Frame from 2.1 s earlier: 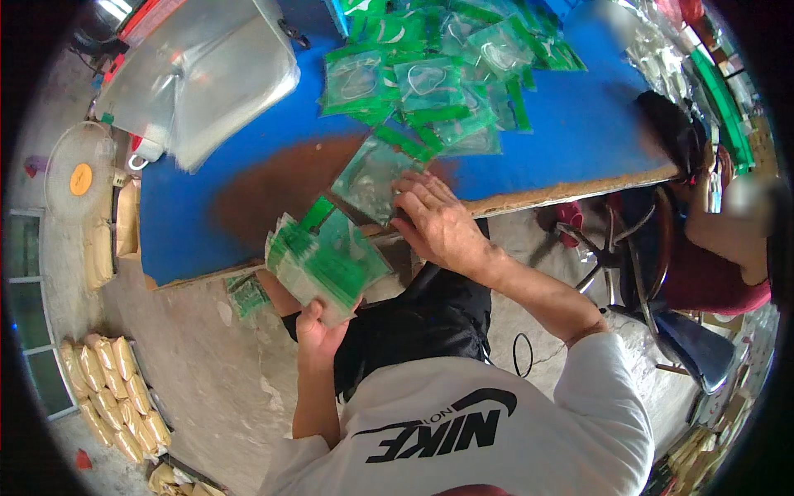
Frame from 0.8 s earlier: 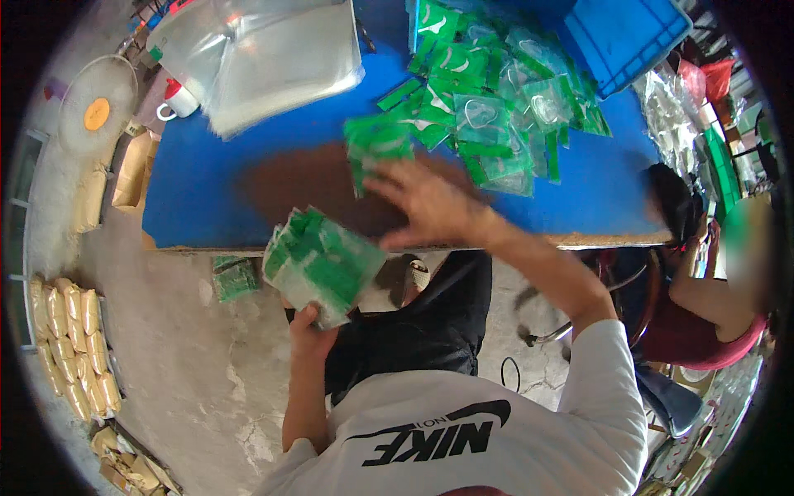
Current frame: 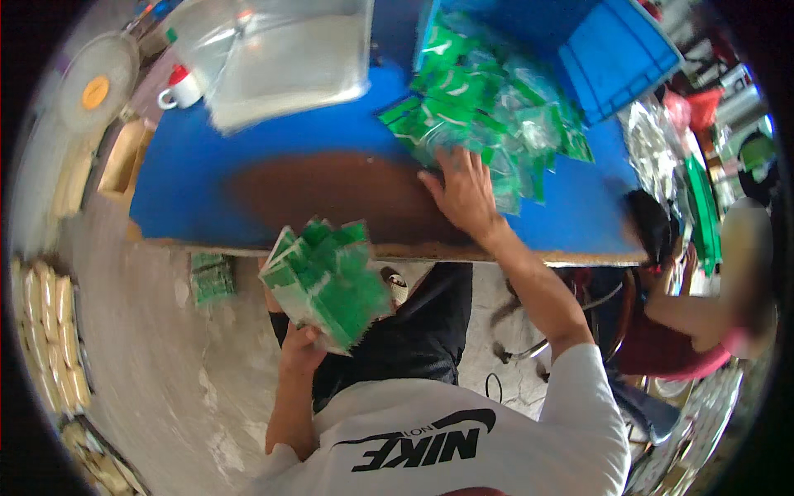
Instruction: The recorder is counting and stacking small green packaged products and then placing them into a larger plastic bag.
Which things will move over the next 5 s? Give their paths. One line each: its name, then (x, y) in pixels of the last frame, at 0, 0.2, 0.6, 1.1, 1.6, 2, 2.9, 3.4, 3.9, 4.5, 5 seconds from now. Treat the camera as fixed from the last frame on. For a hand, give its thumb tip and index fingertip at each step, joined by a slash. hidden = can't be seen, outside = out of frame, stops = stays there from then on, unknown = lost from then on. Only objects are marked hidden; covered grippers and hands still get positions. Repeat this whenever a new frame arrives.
stack of green packets: (325, 284) (318, 272) (332, 266) (320, 235) (342, 191) (318, 172) (365, 179) (315, 165) (306, 196) (324, 216) (330, 220)
small green and clear packet: (447, 145) (387, 202) (372, 244) hidden hidden hidden hidden hidden hidden hidden hidden
small green and clear packet: hidden hidden (464, 151) (384, 208) hidden hidden hidden hidden hidden hidden hidden
left hand: (309, 330)/(314, 284) (315, 321)/(316, 279) (330, 307)/(328, 274) (301, 303)/(320, 245) (326, 216)/(316, 166) (320, 205)/(307, 148) (366, 184)/(343, 132) (288, 181)/(285, 162) (290, 190)/(328, 177) (303, 208)/(335, 198) (309, 209)/(340, 198)
right hand: (426, 174)/(445, 153) (414, 226)/(399, 215) (420, 162)/(431, 135) (397, 232)/(398, 224) (358, 236)/(397, 147) (331, 230)/(359, 141) (364, 226)/(384, 165) (335, 224)/(359, 165) (404, 186)/(387, 185) (386, 262)/(393, 240) (411, 258)/(391, 242)

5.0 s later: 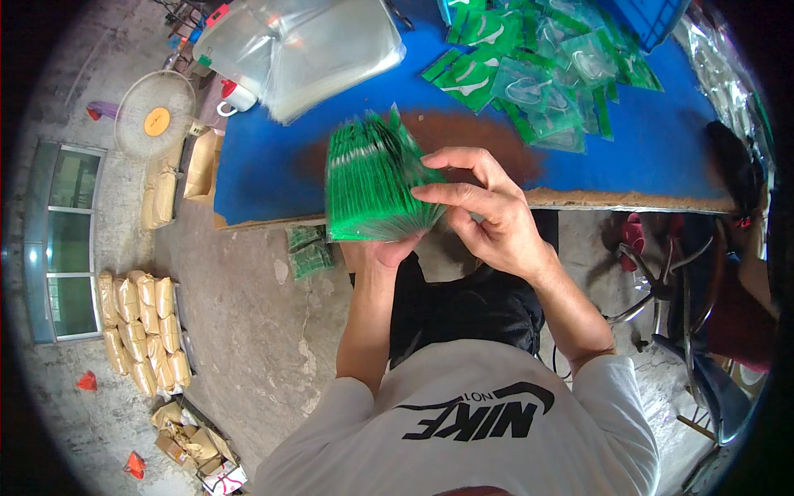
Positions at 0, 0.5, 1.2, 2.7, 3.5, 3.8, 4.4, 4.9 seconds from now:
left hand: (365, 174)/(393, 160) (366, 173)/(394, 158) (352, 192)/(380, 160) (358, 188)/(385, 165) (358, 197)/(386, 168) (360, 195)/(390, 169) (345, 196)/(386, 164) (347, 203)/(394, 167)
right hand: (457, 206)/(425, 190) (428, 225)/(447, 196) (442, 212)/(417, 206) unknown

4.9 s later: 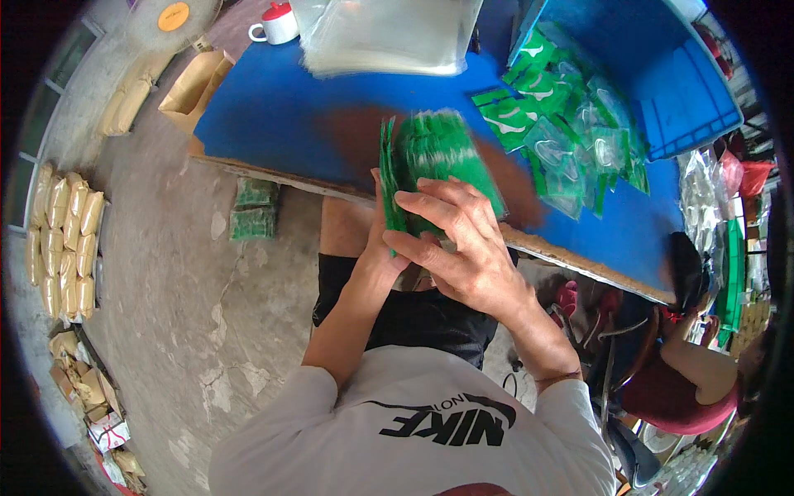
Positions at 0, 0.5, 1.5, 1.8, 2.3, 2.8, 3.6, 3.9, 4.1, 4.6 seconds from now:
stack of green packets: (437, 171) (416, 143) (436, 137) (422, 144) (461, 166) (494, 194) (495, 187) (491, 184) (490, 186) (476, 157)
large clear plastic bag: hidden hidden hidden hidden hidden (395, 25) (395, 54) (390, 102) (395, 132) (390, 136)
large clear plastic bag: hidden hidden hidden hidden hidden hidden (421, 33) (423, 52) stops
left hand: (366, 180)/(428, 165) (390, 162)/(383, 145) (409, 164)/(400, 123) (401, 178)/(390, 128) (441, 155)/(429, 111) (393, 45)/(379, 43) (401, 44)/(377, 55) (423, 95)/(399, 103) (430, 116)/(414, 114) (435, 118)/(428, 114)
right hand: (422, 258)/(408, 236) (414, 208)/(449, 139) (473, 169)/(491, 124) (444, 186)/(482, 132) (453, 183)/(458, 139) (527, 187)/(503, 173) (526, 183)/(502, 169) (513, 180)/(507, 164) (501, 179)/(500, 164) (486, 137)/(479, 132)

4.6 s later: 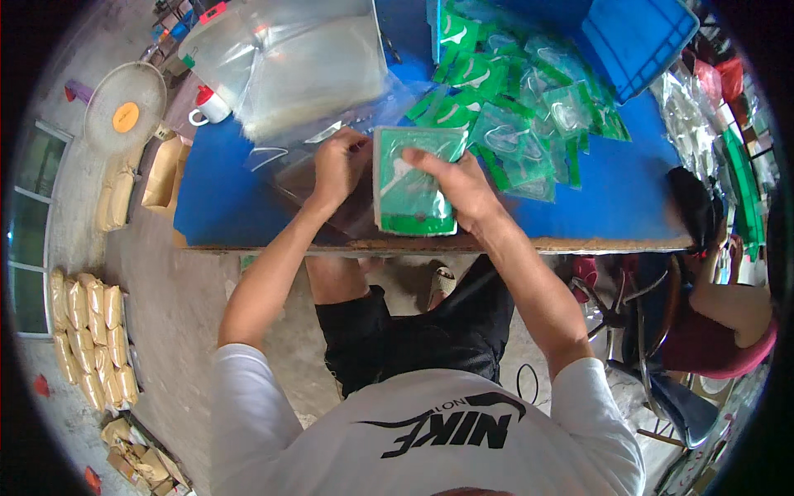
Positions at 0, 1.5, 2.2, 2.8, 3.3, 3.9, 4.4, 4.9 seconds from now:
stack of green packets: (417, 180) (415, 191) (403, 232) (382, 199) (370, 200) (384, 193) (379, 196) (364, 177)
large clear plastic bag: (341, 180) (461, 226) (452, 246) (415, 220) (399, 247) (397, 236) (386, 229) (373, 220)
large clear plastic bag: (323, 99) (323, 99) (323, 99) (323, 99) (323, 99) (331, 94) (321, 68) (319, 69)
left hand: (377, 147)/(371, 145) (543, 214)/(578, 182) (325, 200)/(371, 192) (337, 197)/(349, 191) (315, 192)/(323, 190) (328, 131)/(310, 111) (311, 84)/(300, 62) (357, 191)/(367, 154)
right hand: (416, 158)/(415, 151) (503, 179)/(457, 147) (390, 195)/(383, 204) (442, 168)/(391, 174) (424, 191)/(393, 198) (417, 217)/(400, 216) (405, 222)/(383, 223) (371, 253)/(345, 255)

